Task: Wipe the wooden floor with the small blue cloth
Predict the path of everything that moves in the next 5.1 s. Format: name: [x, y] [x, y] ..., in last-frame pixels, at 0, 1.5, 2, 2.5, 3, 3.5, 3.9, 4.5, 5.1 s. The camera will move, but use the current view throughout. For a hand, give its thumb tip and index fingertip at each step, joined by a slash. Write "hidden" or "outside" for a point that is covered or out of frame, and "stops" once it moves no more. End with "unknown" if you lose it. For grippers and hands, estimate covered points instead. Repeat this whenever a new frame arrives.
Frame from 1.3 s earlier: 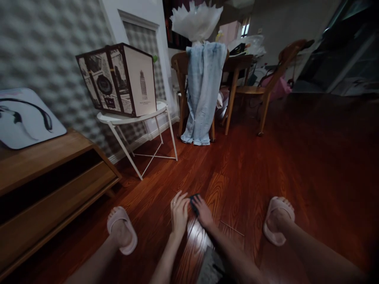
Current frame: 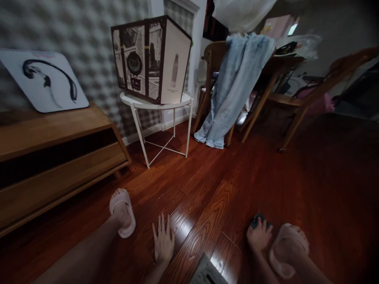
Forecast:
small blue cloth: [259, 222] [190, 212] [248, 214] [187, 213] [243, 218] [186, 223] [256, 219] [181, 220] [244, 225]
right hand: [251, 224]/[258, 215] [185, 223]/[181, 210] [239, 214]/[242, 205] [186, 225]/[180, 212] [233, 216]/[236, 208] [188, 239]/[179, 224] [247, 222]/[249, 211] [181, 236]/[174, 219] [235, 222]/[240, 212]

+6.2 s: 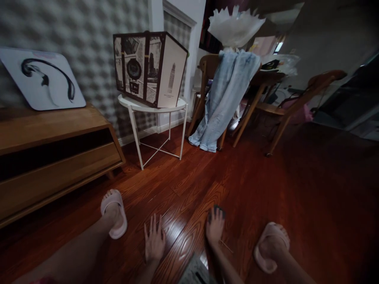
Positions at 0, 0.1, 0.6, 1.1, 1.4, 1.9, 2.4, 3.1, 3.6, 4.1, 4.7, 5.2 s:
small blue cloth: [217, 215] [192, 212] [171, 224] [181, 214] [244, 218] [196, 187] [187, 187] [232, 218] [182, 214] [251, 226] [166, 190] [203, 179]
right hand: [208, 220]/[211, 210] [187, 224]/[186, 211] [168, 236]/[163, 224] [185, 226]/[176, 213] [236, 218]/[241, 207] [191, 190]/[193, 182] [186, 194]/[182, 185] [224, 218]/[229, 208] [182, 228]/[175, 212] [239, 221]/[243, 211] [164, 197]/[160, 188] [198, 181]/[201, 174]

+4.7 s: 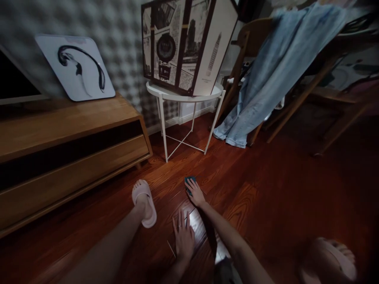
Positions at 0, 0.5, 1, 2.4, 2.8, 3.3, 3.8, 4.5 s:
small blue cloth: [191, 185] [230, 177] [181, 160] [227, 176] [253, 202] [215, 212] [267, 235] [278, 236]
left hand: [191, 225]/[188, 211] [188, 221]/[188, 205] [181, 209]/[180, 196] [179, 205]/[179, 193] [178, 204]/[179, 192] [177, 209]/[177, 199] [180, 241]/[180, 226] [183, 243]/[182, 226]
right hand: [189, 191]/[185, 182] [225, 178]/[227, 172] [178, 164]/[176, 158] [223, 181]/[220, 172] [245, 204]/[245, 192] [214, 225]/[208, 210] [256, 235]/[258, 223] [266, 237]/[269, 226]

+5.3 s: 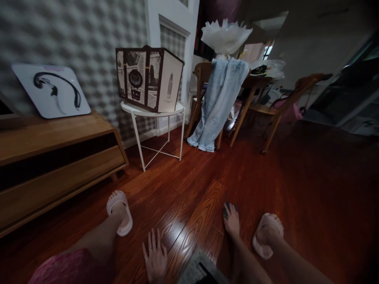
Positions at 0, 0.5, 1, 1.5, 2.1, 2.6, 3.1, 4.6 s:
small blue cloth: [229, 211] [189, 216] [236, 213] [187, 217] [238, 219] [170, 224] hidden [169, 225]
right hand: [225, 217]/[223, 205] [183, 228]/[183, 211] [229, 217]/[230, 207] [182, 229]/[181, 213] [231, 220]/[232, 209] [169, 237]/[165, 221] unknown

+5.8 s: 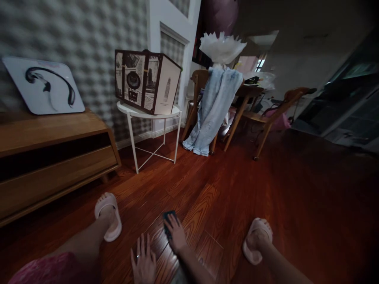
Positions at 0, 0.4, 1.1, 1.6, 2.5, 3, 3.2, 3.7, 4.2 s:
small blue cloth: [170, 221] [233, 227] [165, 226] [225, 226] [227, 220] [162, 229] [183, 214] [199, 220] [202, 210]
right hand: [170, 234]/[165, 218] [225, 227]/[230, 218] [164, 242]/[159, 227] [216, 225]/[220, 216] [219, 223]/[221, 213] [161, 244]/[158, 227] [186, 230]/[179, 216] [193, 229]/[193, 217] [200, 221]/[197, 209]

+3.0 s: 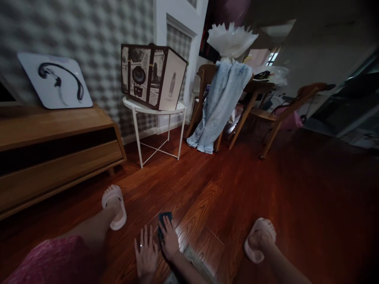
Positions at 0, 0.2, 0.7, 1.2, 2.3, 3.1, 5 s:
small blue cloth: [165, 222] [186, 209] [201, 215] [205, 206] [222, 211] [170, 216] hidden
right hand: [164, 236]/[161, 220] [188, 224]/[182, 211] [195, 224]/[196, 212] [203, 217]/[199, 205] [217, 218]/[216, 207] [168, 228]/[164, 214] unknown

